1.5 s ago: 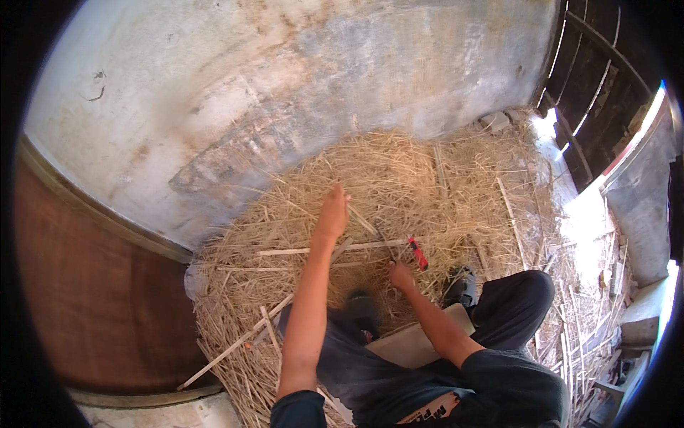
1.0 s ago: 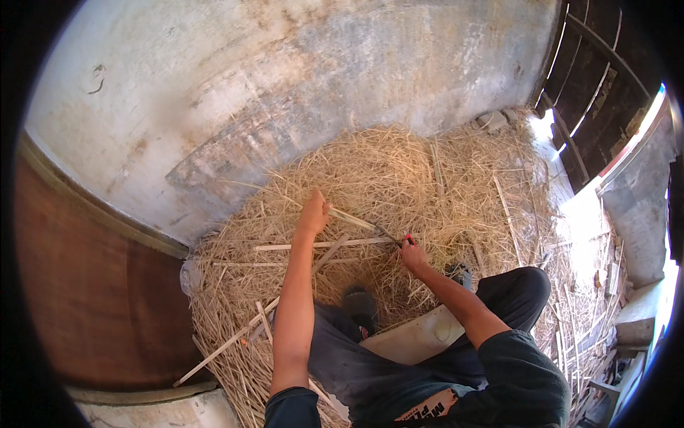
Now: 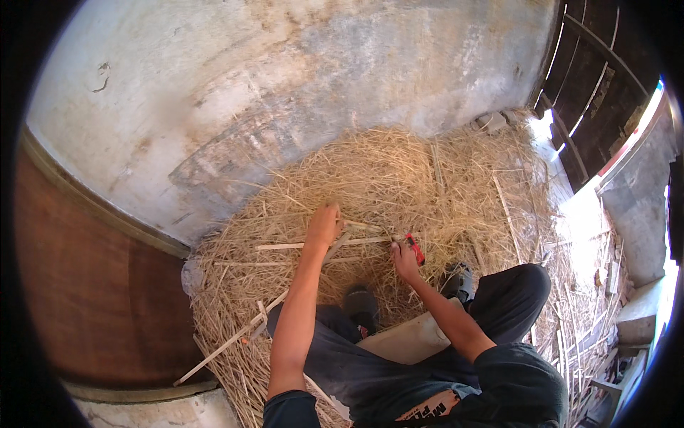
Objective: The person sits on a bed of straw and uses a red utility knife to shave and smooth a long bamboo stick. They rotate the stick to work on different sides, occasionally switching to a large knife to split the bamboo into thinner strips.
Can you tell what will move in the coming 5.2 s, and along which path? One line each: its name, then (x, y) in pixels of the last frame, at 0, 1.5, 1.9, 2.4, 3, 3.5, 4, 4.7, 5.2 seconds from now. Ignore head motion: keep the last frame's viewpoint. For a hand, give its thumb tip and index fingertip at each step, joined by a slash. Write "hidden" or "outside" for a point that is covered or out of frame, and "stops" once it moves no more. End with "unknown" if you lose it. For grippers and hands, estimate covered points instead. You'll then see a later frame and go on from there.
long bamboo stick: (355, 224) (348, 205) (354, 212) (378, 216) (393, 218) (399, 226) (403, 225) (406, 229) (418, 245)
large black knife: (391, 240) (390, 173) (406, 162) (423, 157) (422, 154) (423, 159) (418, 168) (404, 202) (463, 126)
left hand: (340, 224)/(335, 217) (322, 276)/(314, 278) (328, 294)/(336, 307) (345, 309)/(353, 328) (373, 315)/(372, 319) (374, 321)/(372, 341) (384, 309)/(379, 317) (390, 314)/(384, 321) (391, 327)/(384, 334)
right hand: (393, 243)/(395, 246) (398, 207)/(410, 220) (427, 189)/(434, 190) (449, 185)/(451, 174) (440, 195)/(450, 203) (462, 183)/(459, 164) (451, 189)/(457, 188) (443, 219)/(452, 203) (484, 153)/(486, 168)

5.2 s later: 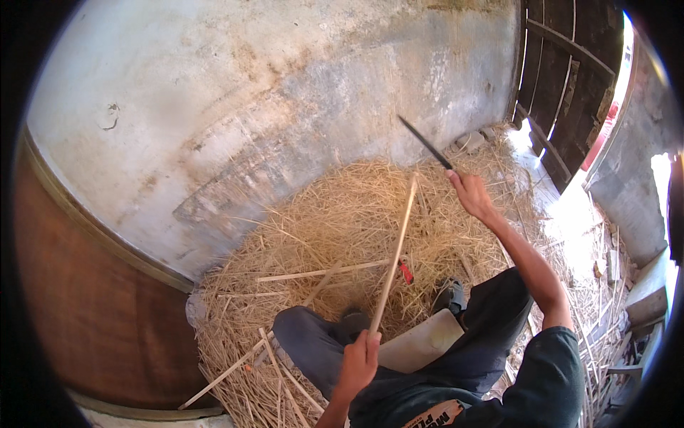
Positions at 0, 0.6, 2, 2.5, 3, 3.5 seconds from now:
long bamboo stick: (397, 257) (388, 253) (386, 247) (373, 273) (382, 257) (393, 262)
large black knife: (430, 147) (399, 198) (393, 204) (471, 145) (421, 132) (414, 140)
left hand: (378, 333)/(373, 342) (375, 326)/(368, 333) (374, 324)/(373, 335) (361, 348)/(364, 360) (366, 335)/(369, 350) (371, 339)/(368, 349)
right hand: (450, 168)/(456, 182) (427, 223)/(440, 217) (425, 233)/(438, 224) (478, 163)/(482, 178) (421, 184)/(423, 171) (420, 186)/(422, 178)

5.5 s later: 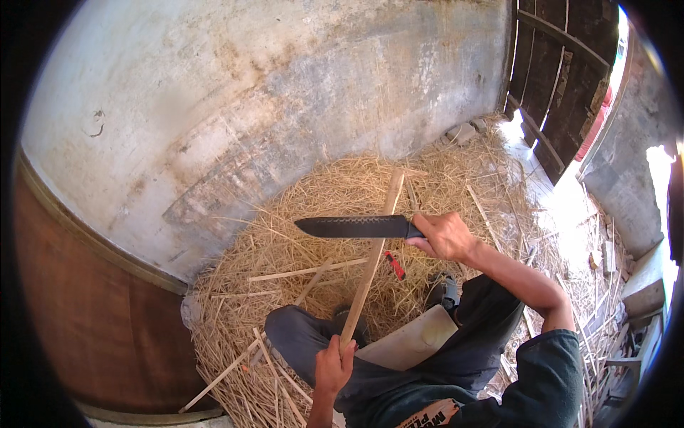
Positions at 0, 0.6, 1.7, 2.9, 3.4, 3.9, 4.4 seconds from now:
long bamboo stick: (374, 259) (377, 267) (360, 255) (374, 265) (381, 276) (385, 277) (378, 282)
large black knife: (366, 227) (355, 251) (419, 175) (406, 122) (409, 128) (404, 147) (379, 163)
left hand: (355, 340)/(344, 346) (359, 340)/(348, 342) (348, 336)/(343, 343) (352, 348)/(348, 352) (384, 318)/(367, 307) (396, 265)/(385, 261) (389, 256)/(383, 261)
right hand: (408, 237)/(423, 224) (403, 235)/(417, 224) (438, 204)/(441, 198) (407, 184)/(412, 180) (409, 189)/(414, 184) (398, 207)/(405, 207) (393, 223)/(397, 224)

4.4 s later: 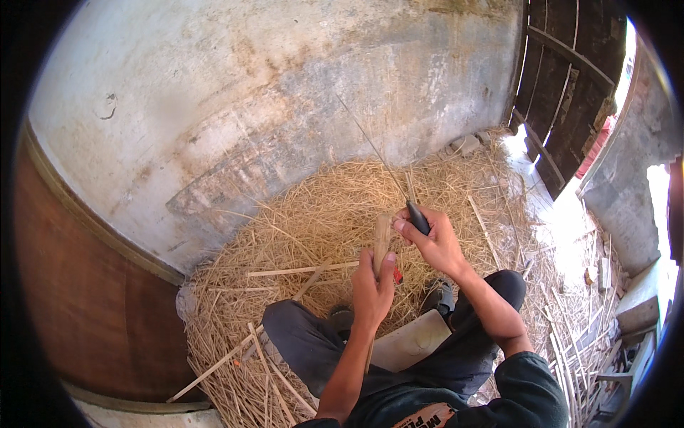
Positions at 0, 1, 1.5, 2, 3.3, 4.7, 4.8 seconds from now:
long bamboo stick: (378, 280) (310, 300) (309, 302) (329, 287) (326, 281) (377, 279) (375, 279)
large black knife: (387, 166) (450, 132) (446, 220) (428, 242) (433, 249) stops
red utility knife: (398, 275) (398, 275) (398, 275) (398, 275) (394, 265) (430, 216) (426, 218)
left hand: (391, 256)/(384, 261) (269, 274)/(298, 273) (248, 278)/(283, 288) (275, 264)/(323, 275) (277, 247)/(311, 251) (354, 240)/(368, 237) (356, 242)/(370, 239)
right hand: (397, 223)/(400, 226) (458, 160)/(457, 171) (446, 224)/(449, 235) (429, 272)/(437, 259) (403, 277)/(407, 275) (394, 249)/(409, 241) (389, 253)/(406, 245)

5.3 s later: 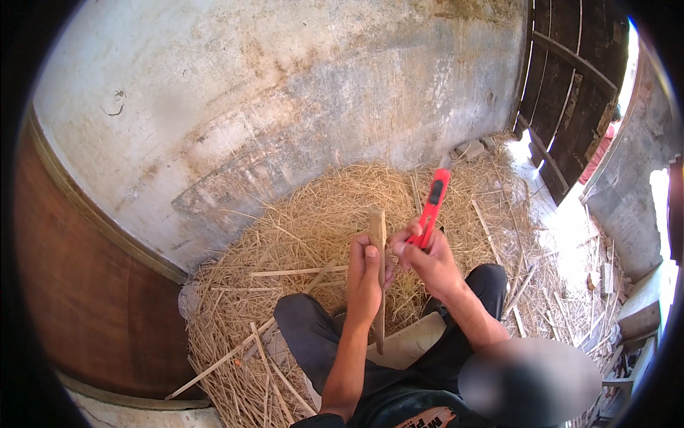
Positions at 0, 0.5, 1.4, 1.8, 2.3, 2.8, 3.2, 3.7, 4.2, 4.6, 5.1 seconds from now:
long bamboo stick: (381, 278) (329, 275) (390, 249) (419, 234) (380, 180) (371, 173) (380, 164) (393, 160) (402, 166) (408, 170) (406, 203)
red utility knife: (432, 209) (433, 204) (504, 193) (494, 162) (449, 214) (410, 274) (396, 291) (393, 292) (401, 287) (406, 284) (454, 211)
left hand: (368, 246)/(378, 245) (296, 270)/(314, 262) (302, 307)/(317, 274) (352, 308)/(360, 307) (376, 295)/(373, 285) (402, 299)/(374, 282) (411, 296)/(377, 287) (405, 289)/(377, 289) (403, 291)/(382, 291) (397, 292)/(385, 295) (403, 315)/(383, 318)
right hand: (399, 244)/(415, 234) (421, 230)/(430, 226) (469, 201)/(478, 203) (477, 168)/(474, 180) (450, 235)/(438, 218) (413, 288)/(409, 268) (403, 303)/(398, 278) (403, 301)/(401, 279) (406, 297)/(407, 275) (410, 291)/(415, 269) (453, 219)/(455, 203)

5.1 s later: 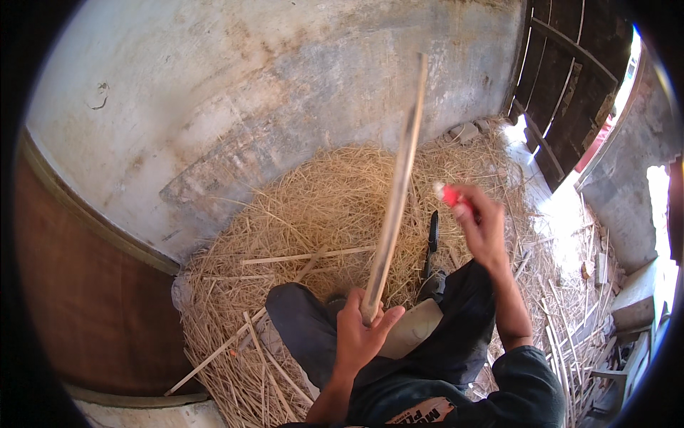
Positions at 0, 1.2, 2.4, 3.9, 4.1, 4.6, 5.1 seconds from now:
long bamboo stick: (401, 187) (395, 152) (387, 193) (399, 171) (403, 191) (384, 204) (392, 174)
red utility knife: (453, 197) (397, 282) (418, 245) (398, 279) (418, 239) (432, 219) (392, 296)
left hand: (399, 307)/(378, 309) (396, 283)/(377, 286) (387, 300)/(378, 304) (385, 290)/(378, 296) (385, 301)/(378, 307) (385, 308)/(379, 316) (395, 293)/(393, 294)
right hand: (452, 205)/(454, 189) (397, 293)/(397, 271) (415, 252)/(417, 241) (395, 288)/(399, 266) (416, 246)/(417, 231) (427, 226)/(427, 214) (391, 303)/(390, 285)

